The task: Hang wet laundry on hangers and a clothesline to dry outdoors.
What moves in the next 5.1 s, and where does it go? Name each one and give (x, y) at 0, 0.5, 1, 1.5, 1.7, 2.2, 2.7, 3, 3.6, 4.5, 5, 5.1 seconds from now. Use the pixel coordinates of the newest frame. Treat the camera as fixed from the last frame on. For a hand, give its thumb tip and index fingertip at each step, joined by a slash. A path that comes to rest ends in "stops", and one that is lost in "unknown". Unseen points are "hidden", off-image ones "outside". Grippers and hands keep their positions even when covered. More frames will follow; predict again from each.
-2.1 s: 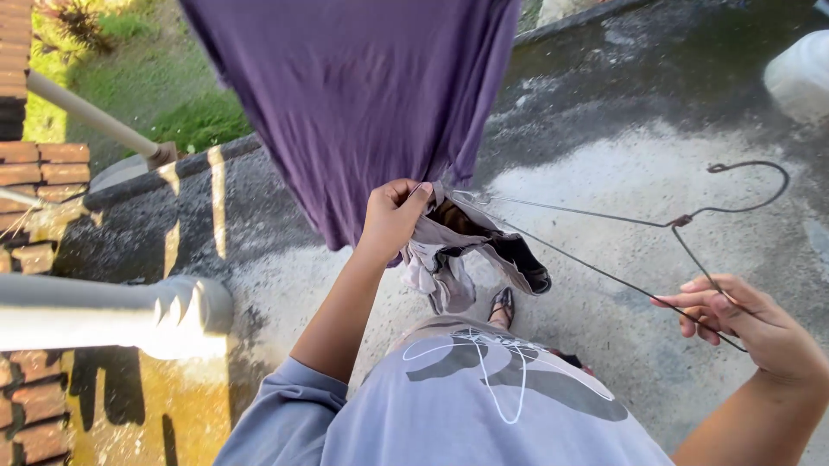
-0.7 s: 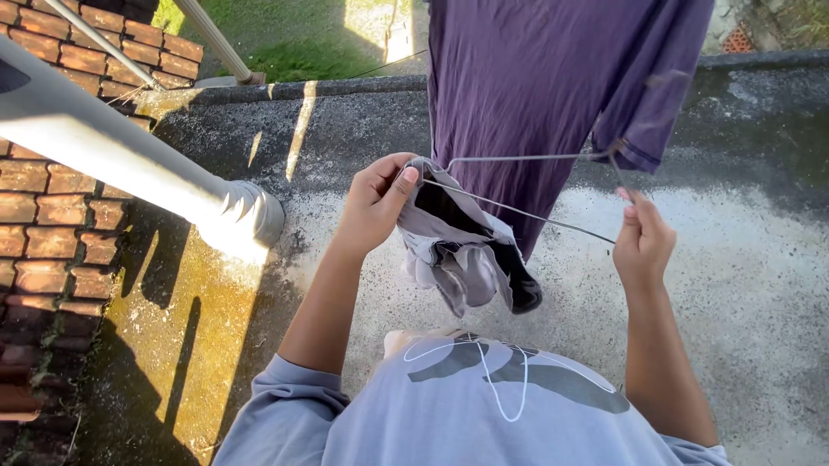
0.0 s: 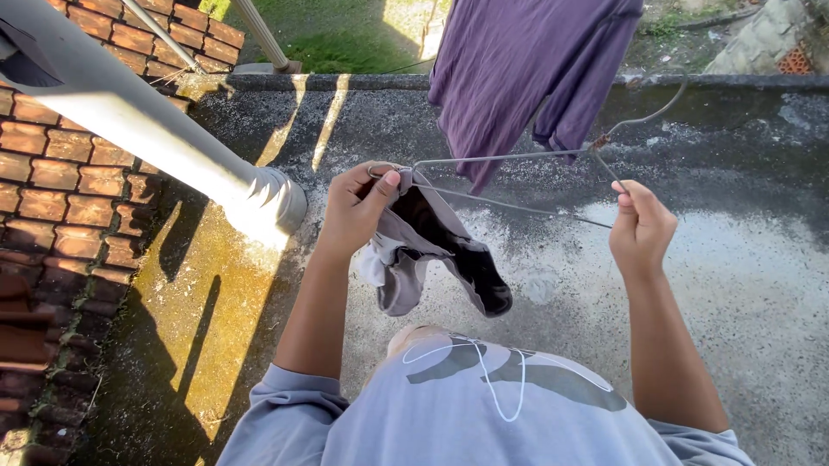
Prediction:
gray inside-out trousers: (425, 249) (412, 268) (425, 248) (435, 257) (431, 263) (417, 270) (466, 256) (481, 264) (469, 270) (451, 299) (448, 282) (458, 289)
gray wire hanger: (551, 175) (506, 141) (499, 125) (444, 187) (435, 188) (412, 188) (415, 198) (424, 207) (422, 209) (427, 235) (406, 198) (404, 199)
left hand: (395, 176)/(399, 175) (442, 148)/(419, 157) (424, 143)/(413, 151) (388, 196)/(376, 203) (381, 199)/(372, 203) (356, 201)/(348, 202) (359, 208)/(357, 211) (369, 217)/(366, 221) (359, 221)/(344, 228) (362, 245)/(361, 243) (428, 197)/(403, 179) (451, 204)/(402, 180)
right hand: (625, 190)/(621, 181) (587, 161)/(600, 138) (463, 289)/(456, 258) (509, 255)/(514, 243) (515, 255)/(497, 251) (508, 266)/(504, 270) (566, 223)/(575, 217) (602, 238)/(611, 231) (608, 235)/(619, 227) (597, 298)/(606, 291) (543, 298)/(555, 293) (539, 299)/(547, 293)

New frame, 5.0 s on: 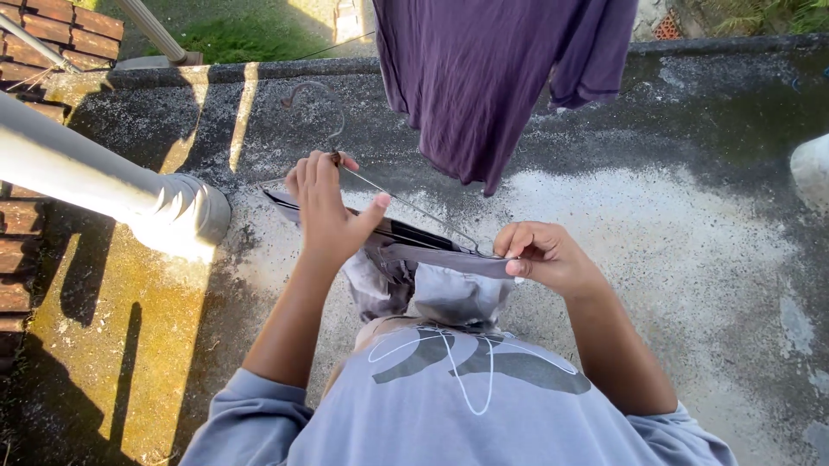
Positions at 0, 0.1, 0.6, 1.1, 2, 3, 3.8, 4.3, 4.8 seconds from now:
gray inside-out trousers: (414, 272) (425, 272) (463, 234) (410, 256) outside outside outside outside outside
gray wire hanger: (363, 192) (360, 193) (382, 176) (392, 180) (190, 306) outside outside outside outside
left hand: (385, 189)/(357, 173) (409, 194)/(357, 174) (425, 192)/(386, 170) (441, 169)/(399, 166) (216, 328)/(216, 328) (82, 438)/(58, 451) outside outside outside
right hand: (507, 276)/(518, 269) (503, 277)/(510, 270) (481, 277)/(498, 265) (459, 253)/(471, 201) (301, 218)/(303, 214) (139, 284)/(129, 292) outside outside outside

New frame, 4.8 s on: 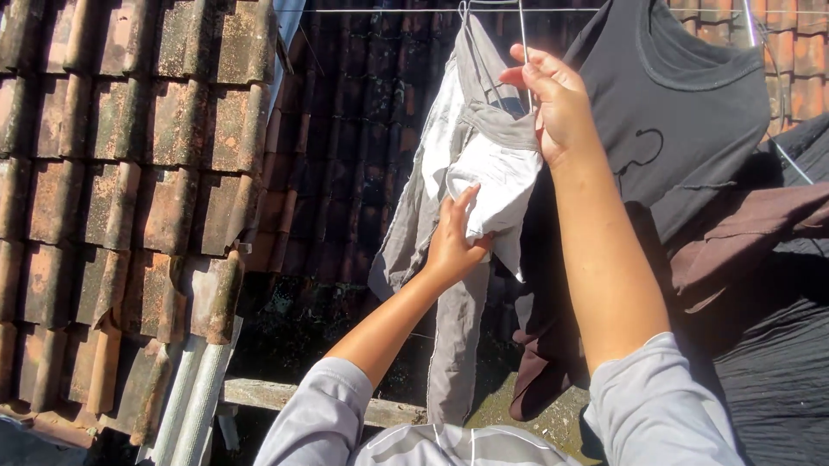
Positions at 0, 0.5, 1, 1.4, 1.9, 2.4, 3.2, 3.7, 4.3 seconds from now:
gray inside-out trousers: (466, 175) (585, 217) (505, 233) (465, 117) (418, 51) (482, 25) outside stops
gray wire hanger: (508, 39) (712, 184) (572, 189) (522, 18) outside stops
black top on a hanger: (661, 142) (661, 142) (661, 142) (661, 142) (661, 142) (661, 142) (548, 18) (533, 9) (518, 20)
brown trousers on a hanger: (738, 239) (738, 239) (738, 239) (738, 239) (738, 239) (738, 239) (738, 239) (738, 239) (490, 115)
left hand: (492, 241)/(473, 185) (524, 289)/(562, 250) (431, 303)/(458, 269) (427, 223)/(413, 181) (360, 140)/(359, 132) (376, 187)/(356, 157) (424, 170)/(422, 131) (473, 101)/(418, 51) (539, 35)/outside
right hand: (528, 67)/(516, 51) (715, 227)/(720, 212) (564, 220)/(561, 208) (537, 71)/(535, 58) (397, 149)/(394, 131) (472, 201)/(470, 193) (465, 144)/(476, 140) (569, 230)/(591, 229) (565, 80)/(614, 81)

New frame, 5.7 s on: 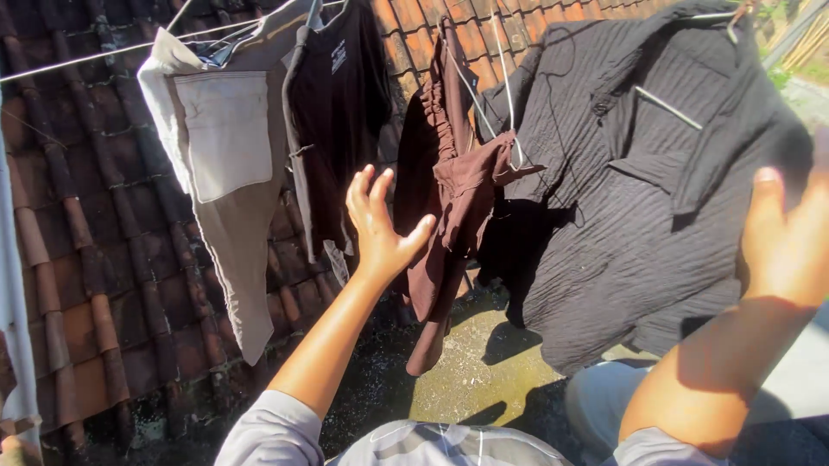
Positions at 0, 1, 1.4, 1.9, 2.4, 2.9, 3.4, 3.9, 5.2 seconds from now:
black top on a hanger: (337, 116) (337, 116) (337, 116) (192, 166) (193, 147) (206, 142) (299, 135) (308, 157) hidden
brown trousers on a hanger: (451, 194) (271, 190) (303, 160) (351, 194) (398, 217) (435, 197) (437, 241) (437, 241) hidden
dark ribbed shirt on a hanger: (648, 188) (525, 154) (599, 147) (576, 189) (576, 189) (576, 189) (576, 189) (576, 189) hidden
left hand: (424, 208)/(383, 163) (338, 164)/(296, 124) (305, 194)/(296, 174) (200, 156)/(130, 144) (230, 213)/(210, 205) (247, 238)/(203, 249) (313, 260)/(292, 268) (330, 307)/(316, 302) outside
right hand: (745, 164)/(802, 137) (611, 120)/(629, 91) (470, 116)/(484, 86) (440, 61)/(430, 68) (518, 113)/(514, 100) (434, 262)/(443, 263) (323, 250)/(339, 208) (339, 294)/(336, 279) outside

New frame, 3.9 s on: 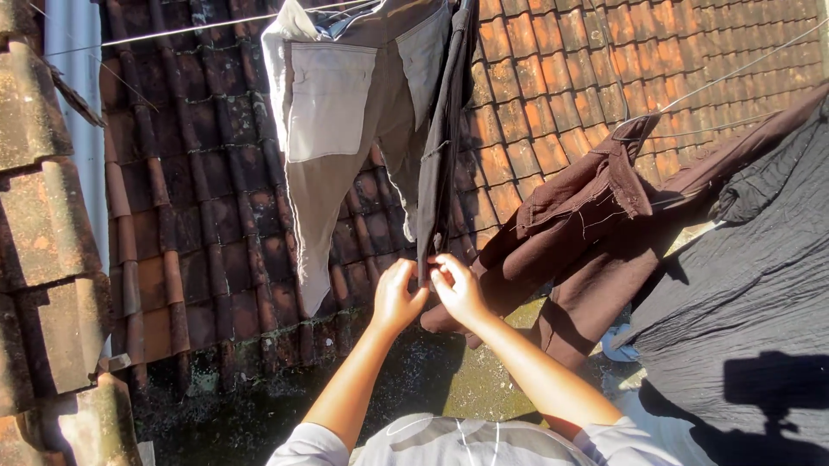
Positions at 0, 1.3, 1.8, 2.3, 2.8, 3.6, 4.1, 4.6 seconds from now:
left hand: (427, 283)/(416, 275) outside outside outside outside outside outside outside
right hand: (435, 273)/(434, 258) outside outside outside outside outside outside outside

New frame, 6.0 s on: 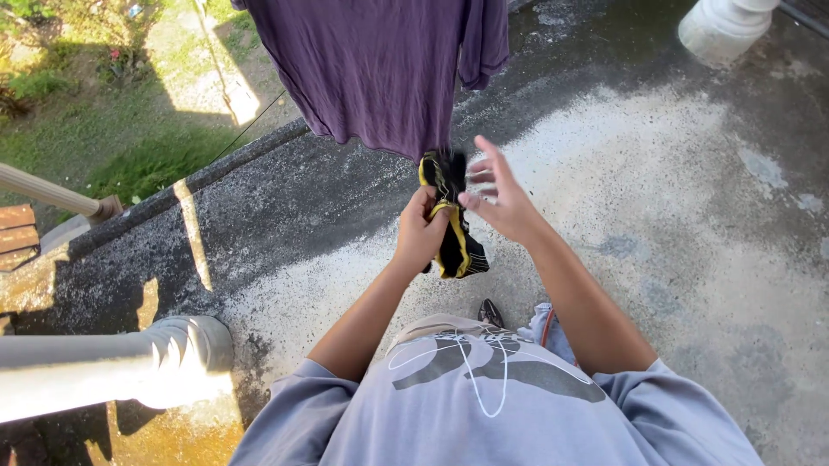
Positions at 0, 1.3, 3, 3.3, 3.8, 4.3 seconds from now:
black garment with yellow trim: (449, 227) (420, 233) (429, 258) (432, 271) (450, 276) (438, 253)
left hand: (451, 207)/(442, 202) (412, 191)/(422, 186) (436, 207)/(437, 216) (417, 218)/(422, 232) (444, 218)/(443, 225) (431, 207)/(424, 206)
right hand: (459, 197)/(475, 145) (437, 222)/(432, 210) outside outside outside outside

